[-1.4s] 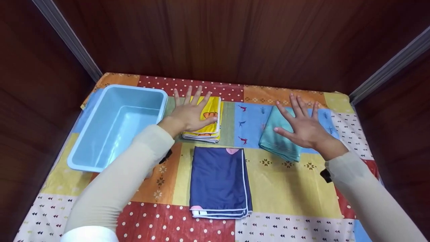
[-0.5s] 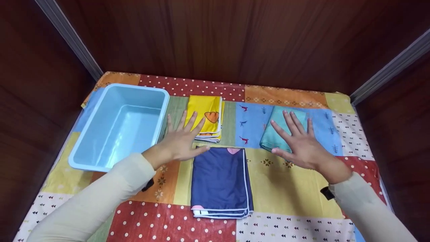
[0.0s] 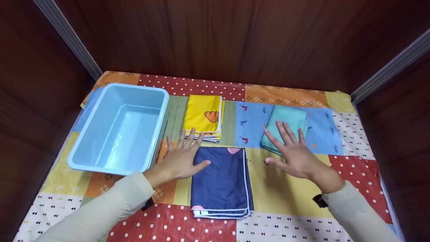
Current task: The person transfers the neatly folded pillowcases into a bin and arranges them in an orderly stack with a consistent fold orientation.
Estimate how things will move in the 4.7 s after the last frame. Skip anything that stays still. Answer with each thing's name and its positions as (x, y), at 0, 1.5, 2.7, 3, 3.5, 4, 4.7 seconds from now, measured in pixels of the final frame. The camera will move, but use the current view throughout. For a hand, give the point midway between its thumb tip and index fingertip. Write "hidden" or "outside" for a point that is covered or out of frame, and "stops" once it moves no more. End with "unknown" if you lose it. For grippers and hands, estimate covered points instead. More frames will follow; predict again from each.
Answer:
folded navy pillowcase stack: (220, 182) (220, 182) (220, 181) (220, 181) (221, 179) (222, 175) (220, 173)
left hand: (210, 145) (207, 161) (205, 160) (206, 161) (206, 158) stops
right hand: (269, 142) (245, 165) (246, 163) (243, 165) (246, 163) (247, 158) (247, 155)

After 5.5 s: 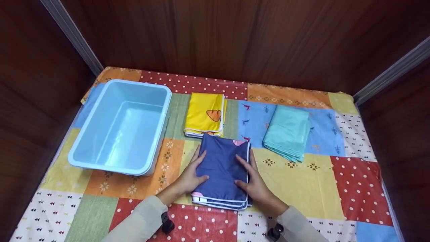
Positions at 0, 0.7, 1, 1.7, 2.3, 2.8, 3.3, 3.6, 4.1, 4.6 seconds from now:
folded navy pillowcase stack: (222, 171) (222, 170) (222, 167) (221, 160) (217, 155) (214, 148) (210, 141) (206, 138) (197, 133) (181, 129)
left hand: (211, 161) (210, 158) (209, 155) (206, 148) (201, 141) (198, 134) (193, 127) (189, 124) (180, 119) (164, 115)
right hand: (239, 166) (240, 164) (241, 160) (241, 152) (238, 144) (237, 137) (234, 130) (230, 126) (221, 120) (206, 116)

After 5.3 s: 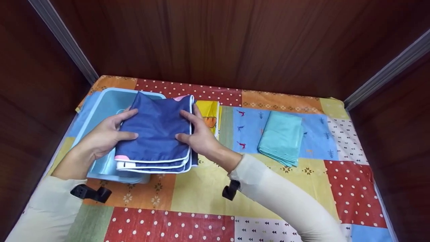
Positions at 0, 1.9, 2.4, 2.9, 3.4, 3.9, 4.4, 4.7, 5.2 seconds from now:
folded navy pillowcase stack: (157, 132) (126, 129) (120, 130) (132, 146) stops
left hand: (142, 120) (115, 116) (106, 119) (101, 108) (120, 103) (146, 95) (165, 85) (176, 81) (185, 79)
right hand: (182, 120) (147, 119) (140, 124) (150, 119) (163, 111) (177, 99) (201, 87) (211, 85) (219, 87)

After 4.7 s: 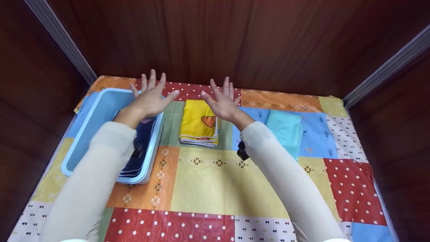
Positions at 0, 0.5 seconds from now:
left hand: (175, 81) (184, 78)

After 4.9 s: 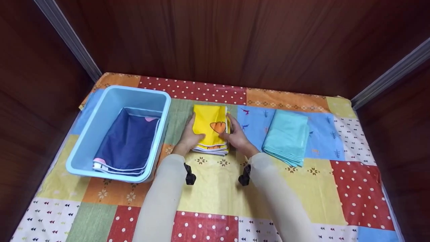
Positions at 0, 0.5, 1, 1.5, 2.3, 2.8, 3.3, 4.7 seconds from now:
folded yellow carrot-print pillowcase stack: (210, 129) (211, 130) (211, 130) (213, 128) (215, 124) (216, 124) (218, 122) (224, 122)
left hand: (202, 121) (205, 126) (205, 126) (206, 123) (208, 119) (209, 118) (209, 116) (216, 116)
right hand: (227, 121) (222, 129) (224, 128) (225, 125) (229, 120) (231, 119) (232, 117) (239, 118)

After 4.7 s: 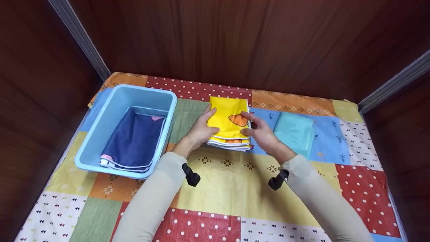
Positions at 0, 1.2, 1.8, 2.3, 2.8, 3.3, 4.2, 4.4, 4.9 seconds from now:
folded yellow carrot-print pillowcase stack: (228, 123) (230, 128) (230, 131) (227, 131) (218, 129) (211, 129) (196, 125) (193, 124) (186, 122)
left hand: (221, 116) (221, 120) (220, 124) (217, 124) (208, 123) (201, 122) (186, 121) (184, 120) (175, 118)
right hand: (243, 119) (246, 125) (248, 129) (244, 128) (235, 126) (229, 125) (214, 121) (212, 121) (203, 119)

